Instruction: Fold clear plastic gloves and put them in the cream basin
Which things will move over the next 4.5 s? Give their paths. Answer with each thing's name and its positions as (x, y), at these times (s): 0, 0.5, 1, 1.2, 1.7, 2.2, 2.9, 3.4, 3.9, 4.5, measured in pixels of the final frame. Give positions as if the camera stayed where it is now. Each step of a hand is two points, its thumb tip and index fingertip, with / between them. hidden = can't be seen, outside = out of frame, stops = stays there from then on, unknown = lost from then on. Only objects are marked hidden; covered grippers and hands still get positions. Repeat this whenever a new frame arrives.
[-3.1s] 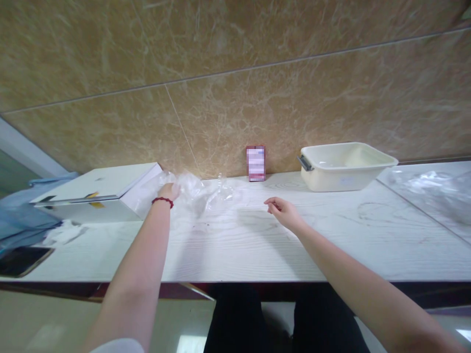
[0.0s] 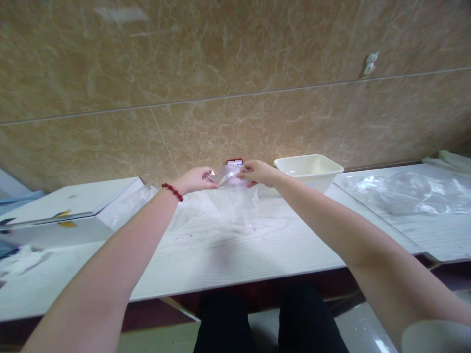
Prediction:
clear plastic glove: (232, 201) (241, 201) (241, 193) (244, 204) (246, 219) (243, 200) (238, 189) (246, 222) (247, 230) (243, 220)
left hand: (219, 187)/(218, 177) (225, 193)/(222, 191) (235, 193)/(227, 182) (232, 212)/(232, 198) (228, 222)/(227, 216) (225, 183)/(224, 182) (220, 192)/(221, 189) (229, 240)/(234, 240) (232, 244)/(237, 244) (254, 252)/(254, 235)
right hand: (235, 177)/(240, 176) (243, 175)/(246, 177) (248, 179)/(250, 182) (254, 195)/(259, 196) (259, 206)/(265, 207) (249, 175)/(248, 176) (256, 184)/(253, 185) (267, 235)/(261, 234) (275, 239)/(265, 234) (256, 221)/(259, 208)

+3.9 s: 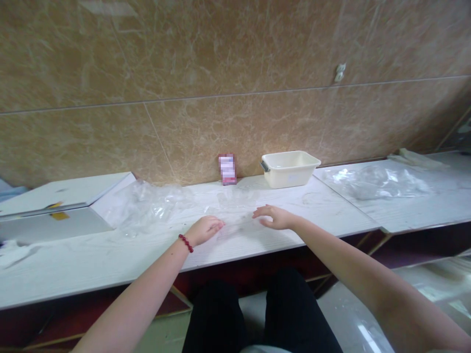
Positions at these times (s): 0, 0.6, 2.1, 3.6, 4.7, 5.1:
clear plastic glove: (237, 214) (233, 206) (233, 206) (226, 210) (223, 212) (224, 214)
left hand: (223, 226)/(228, 227) (243, 233)/(243, 220) (244, 231)/(243, 218) (205, 200)/(206, 200) (216, 199)/(214, 201) (218, 198)/(218, 202)
right hand: (261, 220)/(253, 217) (246, 208)/(248, 198) (227, 198)/(229, 190) (223, 185)/(220, 188) (224, 209)/(220, 200) (227, 205)/(220, 201)

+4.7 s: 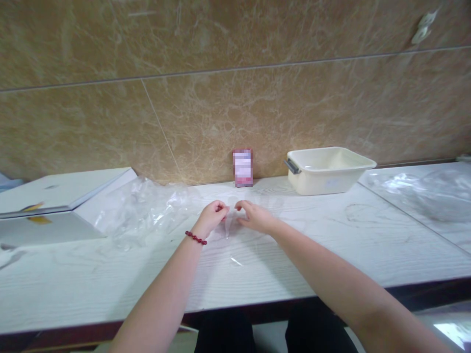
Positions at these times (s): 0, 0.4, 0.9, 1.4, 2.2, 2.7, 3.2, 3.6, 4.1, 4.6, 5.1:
clear plastic glove: (240, 227) (241, 230) (243, 231) (245, 230) (245, 230) (245, 230) (252, 224) (252, 225) (253, 225) (261, 222) (261, 224)
left hand: (230, 208)/(227, 210) (232, 206)/(232, 212) (231, 225)/(233, 218) (233, 234)/(234, 219) unknown
right hand: (240, 221)/(234, 210) (244, 217)/(234, 211) (253, 221)/(246, 225) (254, 223)/(247, 226) (251, 228)/(246, 223) (258, 220)/(254, 215) (281, 201)/(281, 199) (282, 197)/(282, 197) (282, 198)/(283, 201) (272, 200)/(270, 194) (263, 199)/(265, 199)

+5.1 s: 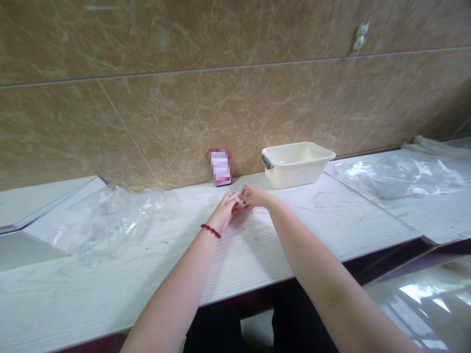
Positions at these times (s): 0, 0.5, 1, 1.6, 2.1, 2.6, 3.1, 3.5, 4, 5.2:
clear plastic glove: (238, 220) (239, 220) (240, 220) (240, 220) (237, 222) (237, 222) (237, 222) (237, 222) (232, 228) (233, 275)
left hand: (238, 200)/(237, 192) (236, 208)/(240, 206) (233, 206)/(238, 204) (227, 205)/(230, 202) unknown
right hand: (238, 196)/(241, 196) (246, 199)/(245, 199) (253, 213)/(247, 206) (254, 215)/(247, 206) (255, 215)/(248, 206) (255, 214)/(248, 206) (255, 213)/(248, 205) (266, 233)/(260, 229) (250, 265)/(244, 245) (269, 302)/(256, 297)

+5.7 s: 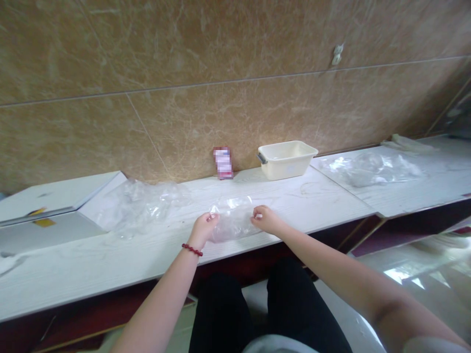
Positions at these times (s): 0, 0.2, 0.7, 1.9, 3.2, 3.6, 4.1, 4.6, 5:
left hand: (220, 216)/(218, 219) (223, 214)/(220, 218) (221, 215)/(214, 207) (241, 225)/(240, 213) (248, 234)/(246, 216) (247, 234)/(245, 219) (235, 217)/(238, 211) (238, 217)/(236, 208) (234, 230)/(228, 210)
right hand: (253, 219)/(254, 218) (251, 216)/(251, 213) (255, 213)/(252, 205) (254, 214)/(252, 206) (254, 198)/(251, 197) (244, 206)/(241, 200) (241, 216)/(239, 207) (239, 219)/(238, 208) (241, 221)/(243, 206)

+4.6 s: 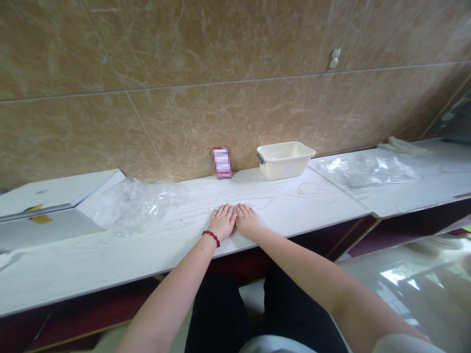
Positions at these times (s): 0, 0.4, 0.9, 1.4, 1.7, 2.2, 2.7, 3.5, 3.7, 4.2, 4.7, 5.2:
clear plastic glove: (235, 218) (235, 218) (235, 218) (235, 218) (238, 217) (237, 193) (227, 191) (228, 191) (228, 191) (228, 189) stops
left hand: (236, 216)/(233, 207) (231, 229)/(226, 209) (225, 227)/(220, 207) (251, 242)/(244, 223) (243, 232)/(243, 217) (231, 195)/(239, 195) (215, 189)/(221, 186) (217, 192)/(218, 187) (216, 192)/(217, 188) (219, 190)/(220, 184) stops
right hand: (237, 218)/(236, 207) (239, 220)/(241, 205) (257, 222)/(254, 210) (258, 230)/(259, 233) (256, 222)/(255, 221) (260, 173)/(248, 187) (236, 189)/(233, 193) (237, 186)/(235, 186) (238, 186)/(238, 186) (242, 188)/(242, 188) (236, 186)/(236, 176) (236, 190)/(235, 178)

